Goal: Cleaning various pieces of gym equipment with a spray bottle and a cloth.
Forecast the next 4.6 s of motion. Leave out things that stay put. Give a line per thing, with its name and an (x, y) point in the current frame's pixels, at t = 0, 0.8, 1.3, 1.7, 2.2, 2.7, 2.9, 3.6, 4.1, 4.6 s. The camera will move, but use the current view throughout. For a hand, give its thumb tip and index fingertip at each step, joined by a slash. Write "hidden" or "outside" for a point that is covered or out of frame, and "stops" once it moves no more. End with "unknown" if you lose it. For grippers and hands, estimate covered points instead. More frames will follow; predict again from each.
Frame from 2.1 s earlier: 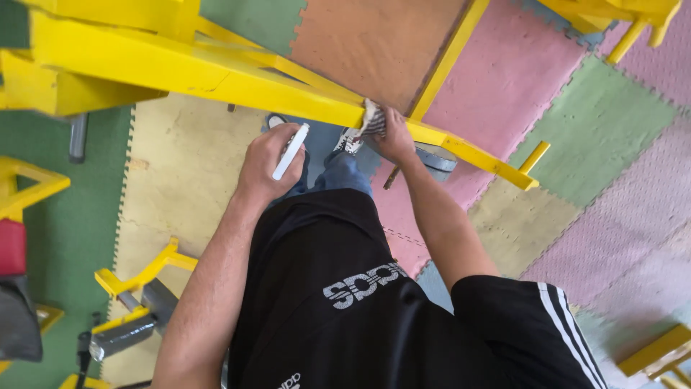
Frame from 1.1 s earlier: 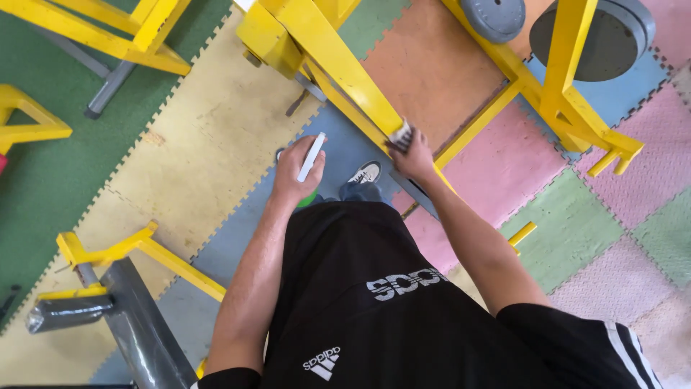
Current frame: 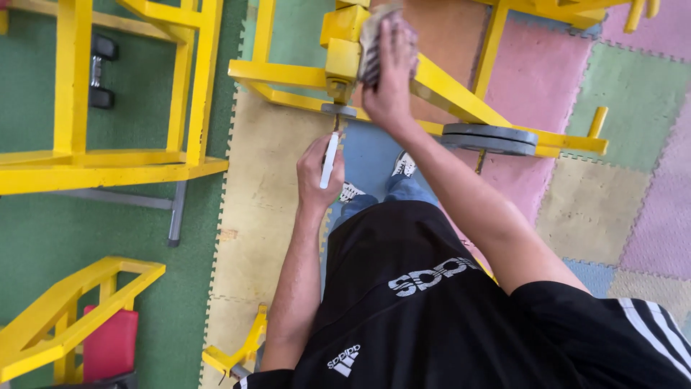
green spray bottle with white trigger head: (329, 162) (317, 174) (334, 157) (332, 116) (330, 103) (341, 61) (346, 62) (340, 66) (321, 98) (263, 133)
checkered cleaning cloth: (378, 45) (407, 65) (369, 74) outside outside (376, 6) outside outside (338, 11) (319, 19)
left hand: (336, 151)/(337, 132) (324, 162)/(323, 144) (342, 142)/(339, 125) (343, 93)/(331, 81) (337, 70)/(322, 63) (350, 50)/(336, 21) (346, 55)/(339, 23) (343, 66)/(332, 29) (325, 98)/(315, 65) (267, 131)/(269, 91)
right hand: (379, 81)/(396, 28) (396, 100)/(379, 82) (387, 91)/(367, 78) (340, 20)/outside outside (383, 31)/(386, 43) (408, 14)/(389, 16) (375, 10)/(360, 7) (359, 36)/(329, 16) (316, 44)/(325, 44)

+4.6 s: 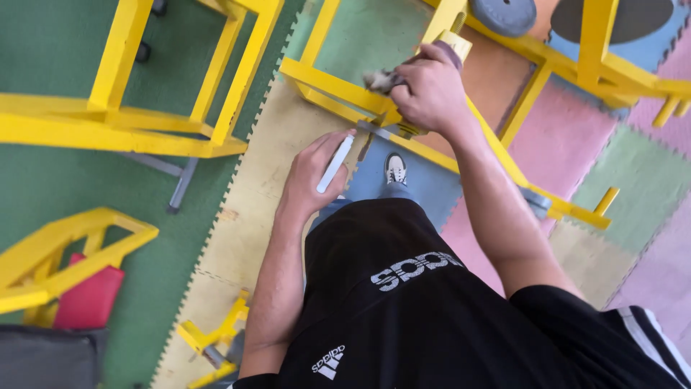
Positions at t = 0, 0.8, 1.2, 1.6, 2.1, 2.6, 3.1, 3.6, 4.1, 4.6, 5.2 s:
green spray bottle with white trigger head: (334, 165) (322, 173) (324, 169) (339, 153) (337, 109) (291, 70) (264, 58) (248, 49) (244, 45) (249, 33) (265, 37)
checkered cleaning cloth: (410, 69) (400, 144) (395, 142) (475, 103) (427, 69) (418, 93) (390, 120) (398, 108) (414, 71) (433, 79) (429, 65)
left hand: (337, 164)/(352, 129) (331, 170)/(350, 150) (335, 167)/(353, 146) (350, 150)/(365, 125) (349, 106)/(361, 79) (301, 70)/(323, 51) (273, 60)/(294, 44) (260, 52)/(280, 37) (258, 50)/(280, 35) (264, 36)/(285, 22) (280, 37)/(300, 22)
right hand: (401, 91)/(406, 91) (418, 137)/(410, 136) (416, 137)/(416, 130) (466, 120)/(465, 97) (388, 117)/(396, 109) (365, 129)/(376, 124) (361, 138)/(374, 129) (369, 118)/(386, 101) (383, 88)/(399, 64) (395, 75)/(419, 62) (382, 74)/(393, 75)

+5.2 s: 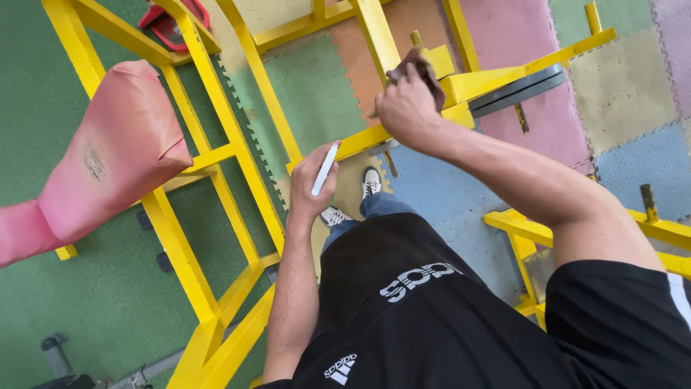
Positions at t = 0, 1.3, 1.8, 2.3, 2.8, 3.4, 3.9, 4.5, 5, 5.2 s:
green spray bottle with white trigger head: (324, 172) (316, 177) (305, 188) (288, 193) (279, 197) (274, 191) (277, 170) (276, 145) (266, 130) (264, 118)
checkered cleaning cloth: (421, 73) (378, 117) (372, 131) (332, 151) (288, 163) (298, 169) (295, 166) (291, 120) (300, 151) (273, 111)
left hand: (332, 163)/(336, 141) (321, 174)/(321, 157) (308, 186)/(312, 171) (290, 191)/(291, 174) (281, 194)/(279, 181) (276, 187)/(274, 176) (279, 166)/(276, 161) (277, 142)/(268, 132) (268, 128)/(260, 119) (266, 117)/(260, 109)
right hand: (395, 111)/(400, 104) (378, 140)/(368, 125) (364, 152)/(355, 130) (342, 160)/(332, 143) (287, 165)/(300, 158) (284, 162)/(294, 165) (288, 169)/(302, 172) (298, 129)/(294, 117) (305, 169)/(301, 169) (283, 128)/(268, 120)

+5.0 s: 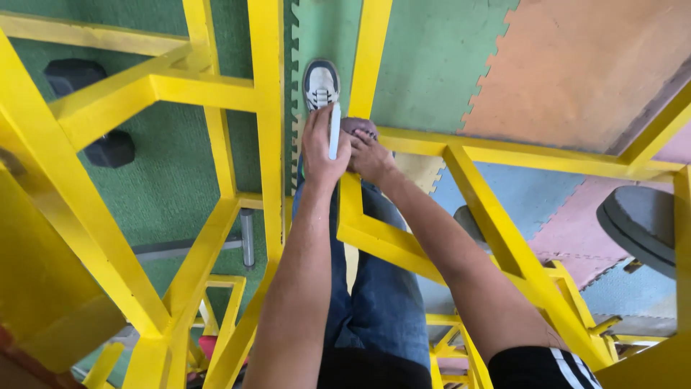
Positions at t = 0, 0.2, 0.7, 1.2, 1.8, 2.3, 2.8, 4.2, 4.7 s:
green spray bottle with white trigger head: (334, 133) (343, 117) (353, 47) (357, 34) (355, 36) (350, 116) (324, 217) outside outside
checkered cleaning cloth: (360, 130) (357, 51) (376, 83) outside (368, 99) (359, 69) (351, 199) outside outside
left hand: (339, 131)/(334, 102) (348, 117)/(345, 89) (360, 47)/(357, 9) (362, 15)/outside (358, 40)/(358, 11) (353, 117)/(353, 96) (334, 215)/(329, 196) outside outside
right hand: (352, 169)/(346, 157) (357, 95)/(340, 65) (355, 121)/(351, 90) outside (359, 93)/(370, 74) (347, 92)/(381, 64) (325, 197)/(323, 180) outside outside

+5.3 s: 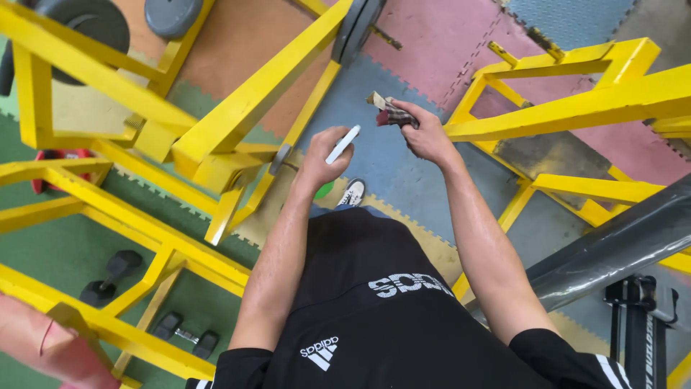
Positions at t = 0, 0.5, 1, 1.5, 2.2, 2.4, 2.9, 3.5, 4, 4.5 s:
green spray bottle with white trigger head: (340, 149) (390, 50) outside outside outside outside outside outside outside outside
checkered cleaning cloth: (391, 112) (447, 53) outside outside outside outside outside outside outside outside
left hand: (348, 147)/(353, 134) (401, 45)/(407, 32) outside outside outside outside outside outside outside outside
right hand: (406, 129)/(391, 102) (461, 72)/(451, 46) outside outside outside outside outside outside outside outside

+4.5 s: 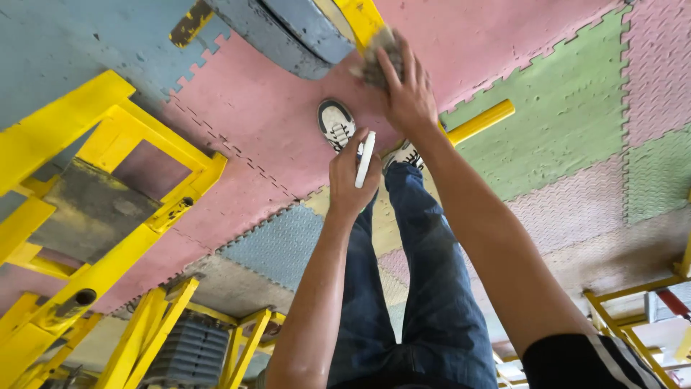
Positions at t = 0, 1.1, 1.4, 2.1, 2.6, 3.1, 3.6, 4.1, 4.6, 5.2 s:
green spray bottle with white trigger head: (365, 161) (391, 141) (403, 127) (415, 143) (422, 182) (424, 220) (413, 240) (403, 253) (397, 244) (404, 232)
checkered cleaning cloth: (378, 59) (386, 61) (356, 18) (413, 99) (420, 109) (416, 111) (416, 82) (445, 145) (409, 198) (431, 128)
left hand: (373, 156)/(364, 128) (403, 133)/(395, 101) (412, 119)/(403, 87) (423, 136)/(413, 111) (427, 175)/(412, 154) (426, 212)/(412, 200) (415, 236)/(401, 223) (407, 243)/(395, 234) (399, 235)/(389, 227) (405, 223)/(396, 213)
right hand: (384, 92)/(383, 50) (387, 60)/(380, 54) (365, 14)/(353, 6) (405, 136)/(411, 104) (418, 142)/(417, 114) (411, 157)/(410, 140) (415, 134)/(413, 113) (451, 162)/(438, 150) (426, 199)/(406, 194) (423, 119)/(443, 122)

